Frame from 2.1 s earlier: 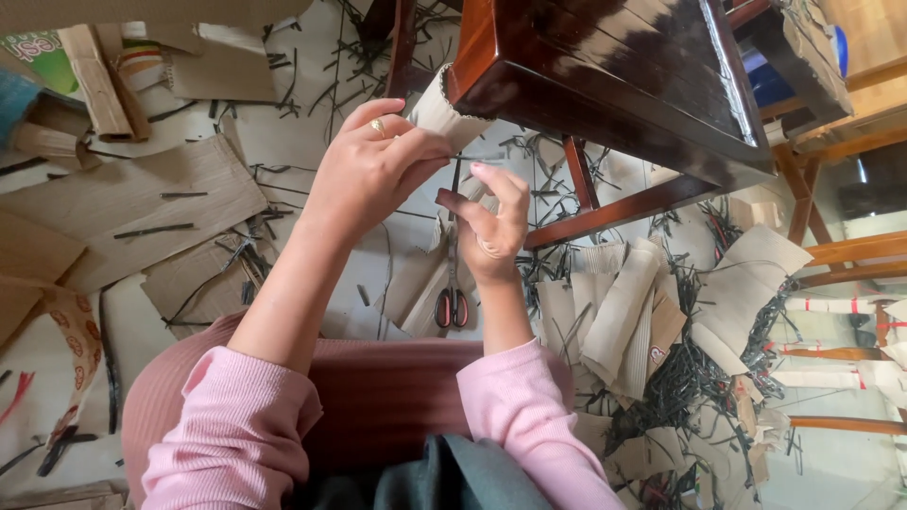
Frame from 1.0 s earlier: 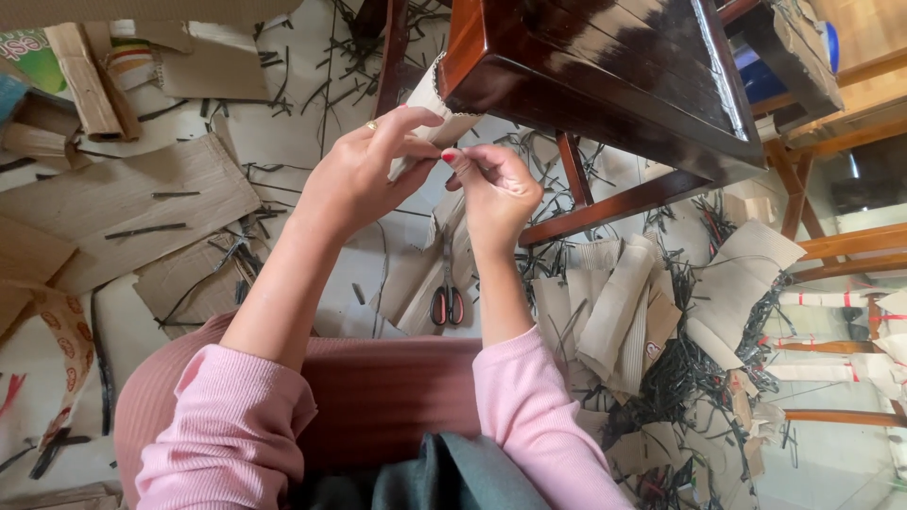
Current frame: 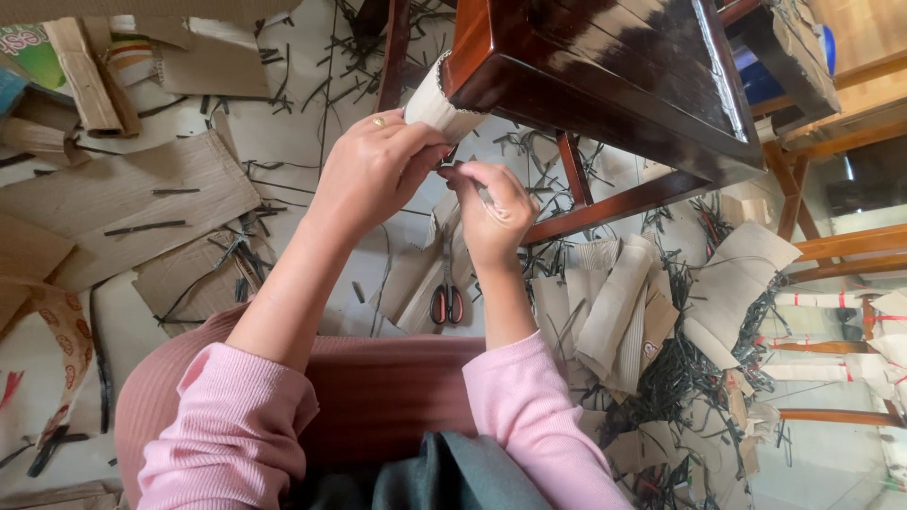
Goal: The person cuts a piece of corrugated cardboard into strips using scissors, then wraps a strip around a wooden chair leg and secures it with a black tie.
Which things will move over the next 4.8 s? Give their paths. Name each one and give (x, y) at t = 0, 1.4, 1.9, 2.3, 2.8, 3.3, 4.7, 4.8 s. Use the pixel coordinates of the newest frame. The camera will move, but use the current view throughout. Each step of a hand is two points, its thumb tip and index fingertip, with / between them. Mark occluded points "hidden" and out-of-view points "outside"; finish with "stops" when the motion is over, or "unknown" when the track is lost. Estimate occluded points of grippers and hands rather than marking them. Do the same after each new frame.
black tie: (446, 163) (455, 160) (448, 156) (441, 159) (431, 156) (417, 148) (413, 149) (420, 153)
left hand: (439, 147)/(435, 149) (447, 153)/(443, 141) (442, 160)/(438, 138) (425, 168)/(440, 132) (421, 170)/(423, 156) (405, 160)/(404, 158) (400, 165)/(395, 170) (409, 173)/(404, 180)
right hand: (448, 161)/(458, 170) (444, 175)/(449, 177) (444, 169)/(440, 174) (445, 153)/(457, 156) (443, 161)/(437, 164) (425, 159)/(425, 155) (435, 175)/(423, 160) (434, 177)/(426, 160)

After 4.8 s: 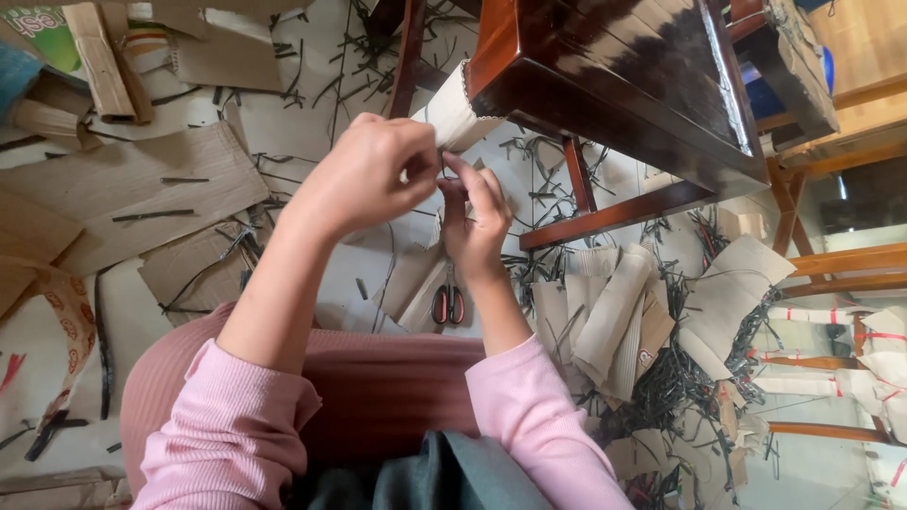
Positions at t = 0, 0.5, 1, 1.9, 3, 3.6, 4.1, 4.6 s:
black tie: (439, 153) (455, 164) (451, 160) (452, 168) (452, 143) (447, 148) (438, 146) (438, 147)
left hand: (428, 172)/(423, 179) (439, 172)/(436, 172) (445, 157)/(443, 161) (451, 149)/(445, 154) (439, 154)/(437, 154) (432, 149)/(429, 157) (435, 166)/(438, 159) (438, 159)/(438, 150)
right hand: (450, 177)/(444, 160) (453, 166)/(448, 164) (455, 163)/(455, 163) (469, 180)/(465, 180) (457, 163)/(453, 154) (468, 165)/(450, 163) (447, 161)/(447, 160) (442, 162)/(446, 158)

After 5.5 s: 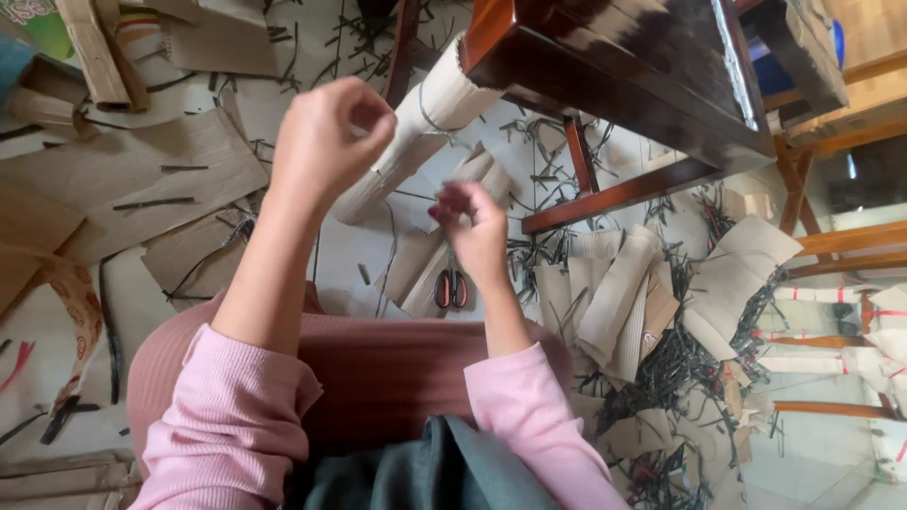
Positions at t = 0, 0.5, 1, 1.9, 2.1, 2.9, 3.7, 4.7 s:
black and red scissors: (451, 275) (451, 275) (442, 256) (476, 240) (454, 248) (450, 215) (453, 232) (469, 243)
black tie: (437, 129) (437, 129) (437, 129) (412, 115) (412, 115) (412, 118) (423, 121) (423, 121)
left hand: (382, 117)/(383, 122) (397, 333)/(409, 329) (399, 335)/(401, 333) (423, 133)/(420, 135) (416, 132)/(411, 137) (405, 134)/(400, 149) (402, 141)/(399, 149) (438, 177)/(439, 186)
right hand: (434, 209)/(445, 184) (481, 265)/(482, 259) (431, 287)/(444, 285) (485, 266)/(465, 277) (495, 296)/(442, 284) (494, 268)/(445, 246) (456, 267)/(462, 258) (466, 268)/(470, 266)

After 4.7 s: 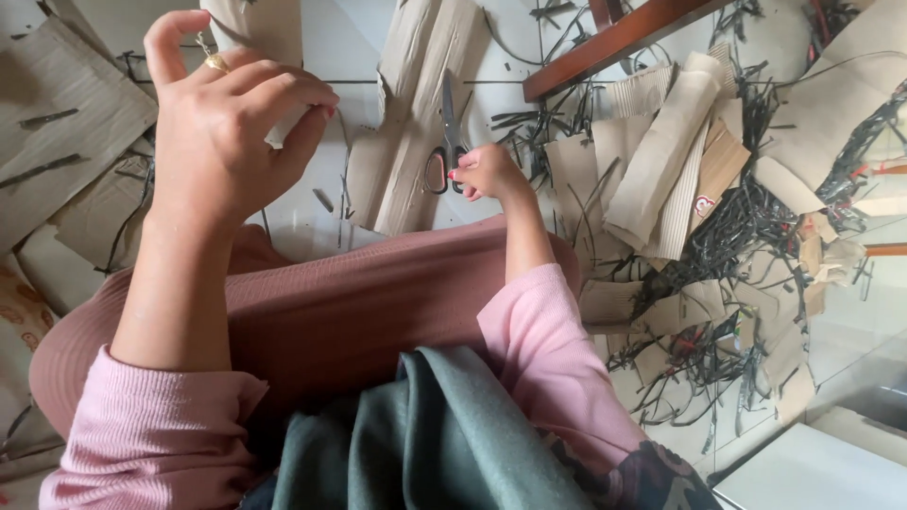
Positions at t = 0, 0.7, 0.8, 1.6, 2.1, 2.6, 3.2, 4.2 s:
black and red scissors: (451, 142) (444, 161) stops
black tie: hidden hidden hidden (465, 96) (295, 107) (330, 69) (325, 114) outside
left hand: (317, 88)/(322, 105) (312, 88)/(314, 106) (313, 88)/(317, 109) (322, 84)/(322, 97) (269, 100)/(281, 101) (192, 35)/(188, 26) (284, 95)/(274, 64) (236, 41)/(219, 43)
right hand: (450, 176)/(459, 169) (397, 146)/(397, 121) (457, 133)/(457, 115) (465, 124)/(469, 125) (284, 156)/(287, 143) (426, 79)/(418, 76) (344, 123)/(335, 115) (477, 35)/(473, 31)

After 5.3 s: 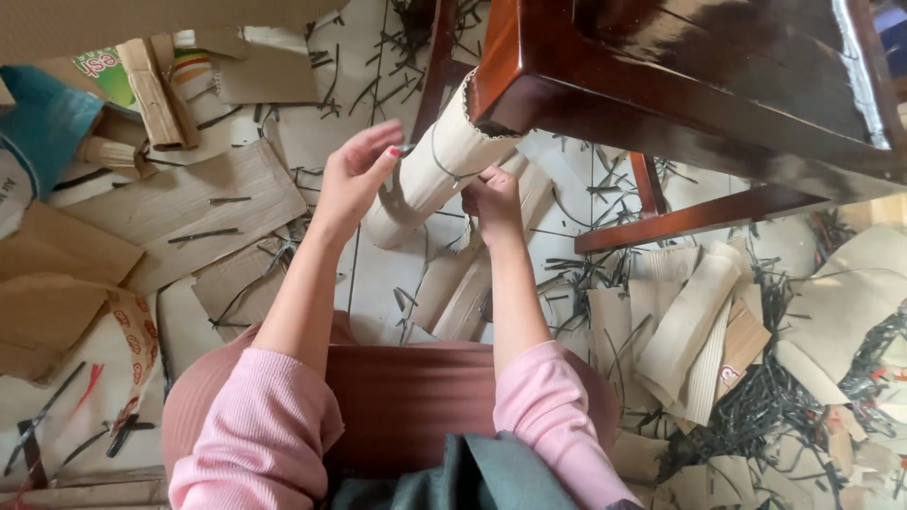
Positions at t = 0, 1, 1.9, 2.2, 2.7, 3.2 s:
black tie: (407, 147) (441, 245) (454, 216) (446, 213) (444, 212) (416, 228)
left hand: (394, 149)/(389, 115) (428, 246)/(424, 256) (436, 226)/(438, 225) (430, 214)/(431, 209) (428, 215)/(431, 209) (413, 246)/(408, 223)
right hand: (459, 173)/(465, 187) (433, 246)/(426, 248) (443, 236)/(450, 225) (435, 225)/(433, 224) (431, 223)/(430, 226) (422, 231)/(424, 232)

